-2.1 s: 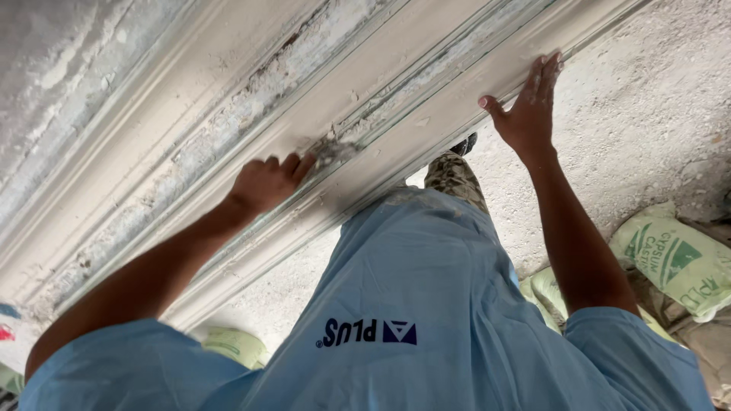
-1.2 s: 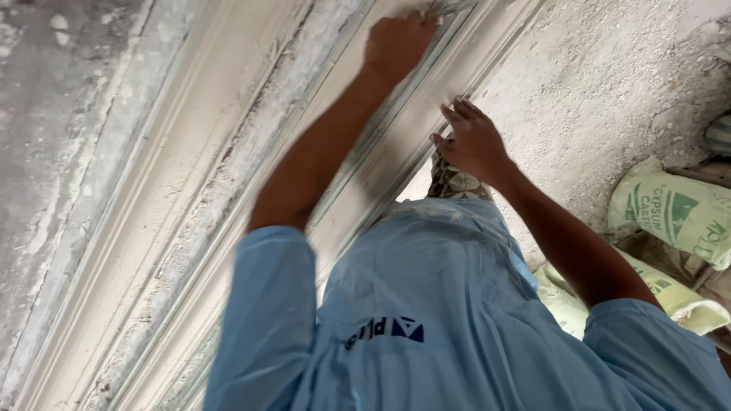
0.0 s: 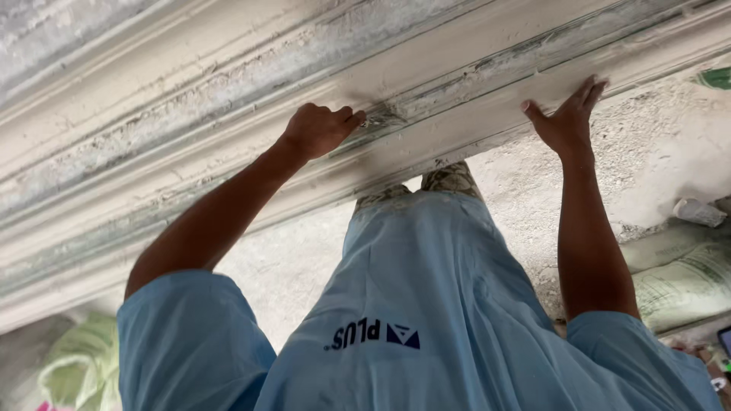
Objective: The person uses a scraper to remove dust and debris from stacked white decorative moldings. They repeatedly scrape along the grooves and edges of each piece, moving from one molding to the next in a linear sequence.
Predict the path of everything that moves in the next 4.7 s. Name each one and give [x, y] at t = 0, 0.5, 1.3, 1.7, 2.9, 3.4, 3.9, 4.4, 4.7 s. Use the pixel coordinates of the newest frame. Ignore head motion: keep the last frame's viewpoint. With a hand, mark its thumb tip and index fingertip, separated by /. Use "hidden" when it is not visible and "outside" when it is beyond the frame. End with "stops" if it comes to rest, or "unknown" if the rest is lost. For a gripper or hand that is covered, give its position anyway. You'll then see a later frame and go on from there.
metal scraper: [377, 116] [400, 107] [447, 83] [479, 68] outside [400, 166] [336, 273] [287, 311] [228, 303]
left hand: [326, 135]/[342, 119] [356, 123]/[372, 108] [419, 95]/[440, 81] [460, 72]/[480, 58] outside [427, 177]/[404, 175] [350, 273]/[326, 278] [301, 308]/[285, 317] [244, 299]/[228, 307]
right hand: [522, 104]/[601, 71] [520, 115]/[601, 75] [507, 120]/[587, 82] [644, 63]/[665, 38] outside outside [380, 167]/[380, 162] [288, 255]/[293, 247] [220, 260]/[225, 257]

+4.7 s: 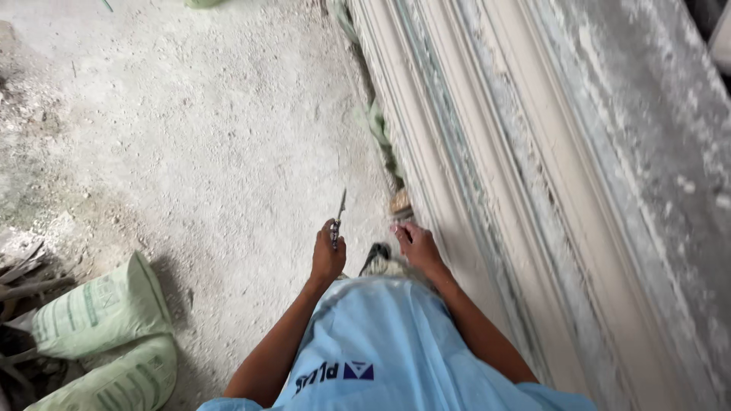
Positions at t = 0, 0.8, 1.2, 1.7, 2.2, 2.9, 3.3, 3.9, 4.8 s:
metal scraper: [339, 217] [352, 18] [349, 14] outside outside [332, 43] [342, 18] [340, 27] [379, 117]
left hand: [343, 236]/[333, 216] [349, 57]/[344, 37] [348, 51]/[342, 32] [331, 1]/outside outside [313, 49]/[319, 40] [319, 9]/[328, 17] [320, 17]/[329, 27] [355, 100]/[364, 107]
right hand: [397, 229]/[393, 228] [384, 36]/[389, 17] [389, 47]/[396, 28] [390, 50]/[397, 33] [389, 49]/[395, 30] [390, 61]/[399, 44] [403, 131]/[423, 124] [406, 150]/[426, 139] [405, 158]/[427, 131]

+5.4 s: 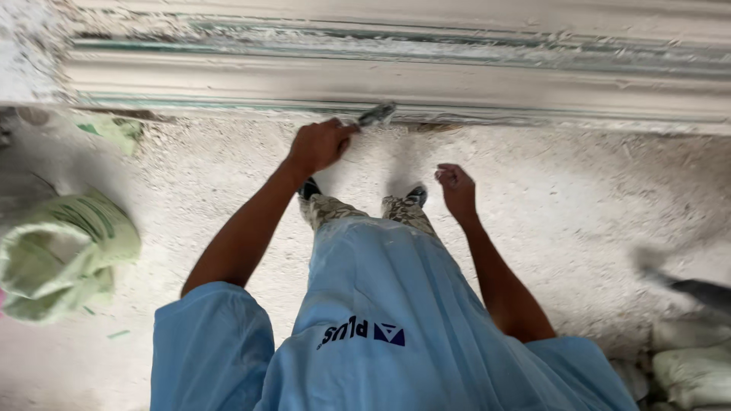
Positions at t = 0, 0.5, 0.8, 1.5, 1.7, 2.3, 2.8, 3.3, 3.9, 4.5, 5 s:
metal scraper: [371, 116] [380, 116] [348, 122] [485, 132] [475, 132] [527, 128] [595, 138] [672, 143] [656, 135] [650, 140] [691, 145]
left hand: [329, 147]/[339, 136] [339, 142]/[350, 133] [344, 141]/[355, 133] [445, 153]/[461, 143] [446, 153]/[461, 145] [499, 148]/[512, 140] [556, 159]/[570, 148] [628, 166]/[642, 157] [624, 153]/[631, 144] [644, 159]/[648, 153] [679, 170]/[690, 160]
right hand: [440, 169]/[440, 164] [468, 160]/[463, 153] [464, 159]/[456, 155] [481, 192]/[477, 183] [497, 195]/[493, 185] [575, 196]/[568, 184] [610, 188]/[601, 178] [631, 205]/[624, 193] [688, 193]/[675, 182] [730, 206]/[718, 197] outside/[721, 190]

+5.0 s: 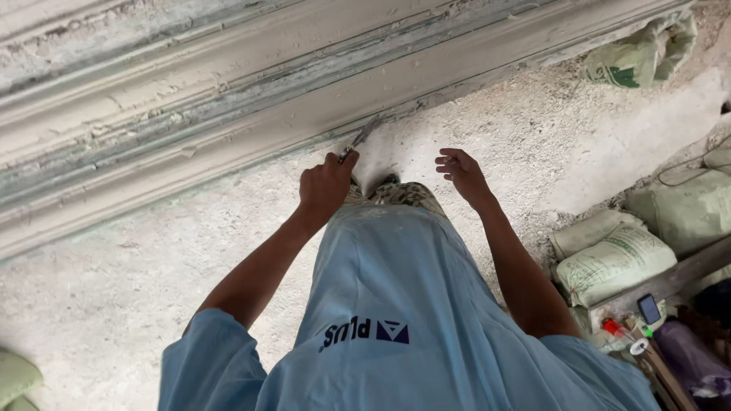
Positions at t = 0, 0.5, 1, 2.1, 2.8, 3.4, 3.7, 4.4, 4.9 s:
metal scraper: [361, 136] [406, 116] [452, 140] [391, 112] [389, 114] [449, 90] [502, 94] [437, 80] [453, 70]
long white plaster molding: [343, 105] [343, 105] [374, 88] [370, 69] stops
left hand: [360, 164]/[369, 149] [391, 147]/[399, 135] [437, 175]/[445, 150] [359, 147]/[366, 135] [377, 135]/[386, 123] [442, 110]/[449, 99] [468, 115]/[480, 99] [404, 113]/[413, 100] [433, 103]/[439, 89]
right hand: [448, 161]/[439, 152] [472, 142]/[464, 135] outside/[640, 1] [598, 51]/[592, 49] [530, 102]/[523, 97] [531, 110]/[522, 106] [537, 107]/[528, 103] [544, 85]/[534, 80] [560, 82]/[551, 77]

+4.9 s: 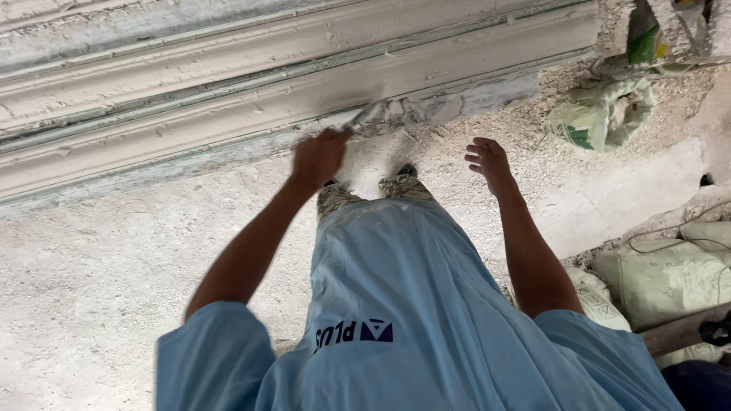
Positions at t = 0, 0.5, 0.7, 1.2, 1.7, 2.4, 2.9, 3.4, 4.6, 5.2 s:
metal scraper: [361, 116] [379, 108] [384, 109] [386, 114] [405, 133] [428, 158] [468, 117] [489, 103] [436, 116] [466, 130]
long white plaster molding: [303, 103] [303, 103] [303, 103] [303, 103] [303, 103] [322, 101] [382, 92] [399, 86] [387, 80] [352, 96]
left hand: [340, 145]/[348, 132] [364, 131]/[372, 122] [372, 137]/[382, 134] [366, 141]/[374, 133] [378, 116]/[375, 118] [438, 167]/[419, 148] [505, 131]/[471, 131] [510, 106]/[474, 115] [458, 108]/[425, 121] [459, 148]/[447, 129]
right hand: [475, 139]/[472, 133] [438, 103]/[434, 112] [441, 113]/[436, 119] [438, 110]/[432, 118] [549, 97]/[548, 100] [560, 22]/[567, 47] [538, 40]/[536, 65] [533, 40]/[527, 64] [534, 35]/[540, 61] [548, 41]/[543, 64]

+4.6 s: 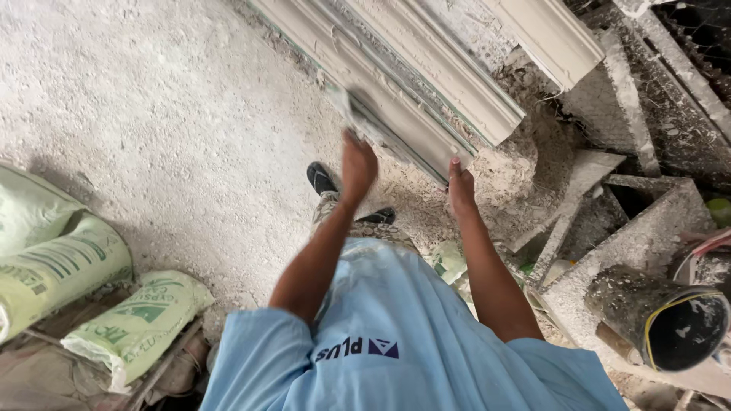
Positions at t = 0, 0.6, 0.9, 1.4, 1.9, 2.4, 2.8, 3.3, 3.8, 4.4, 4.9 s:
metal scraper: [346, 114] [357, 151] [350, 124] [405, 177] [444, 197] [316, 170] [298, 196] [318, 185] [329, 199] [319, 203] [295, 170]
long white plaster molding: [365, 82] [330, 57] [312, 40] [309, 38] [296, 25] [342, 61] [338, 57] [339, 49] [351, 68] outside outside
left hand: [363, 125]/[338, 111] [340, 157]/[347, 136] [333, 142]/[347, 140] [395, 197]/[410, 191] [423, 201]/[430, 200] [320, 199]/[320, 184] [303, 220]/[302, 209] [319, 214]/[317, 198] [333, 223]/[314, 207] [324, 226]/[303, 210] [299, 194]/[283, 180]
right hand: [456, 147]/[447, 171] [461, 163]/[449, 179] [462, 182]/[460, 182] [483, 190]/[465, 188] [498, 186]/[465, 179] [473, 167]/[458, 147] [473, 171]/[463, 163] [461, 164]/[449, 163] [444, 162]/[436, 159] [483, 157]/[484, 153] [431, 140]/[421, 146]

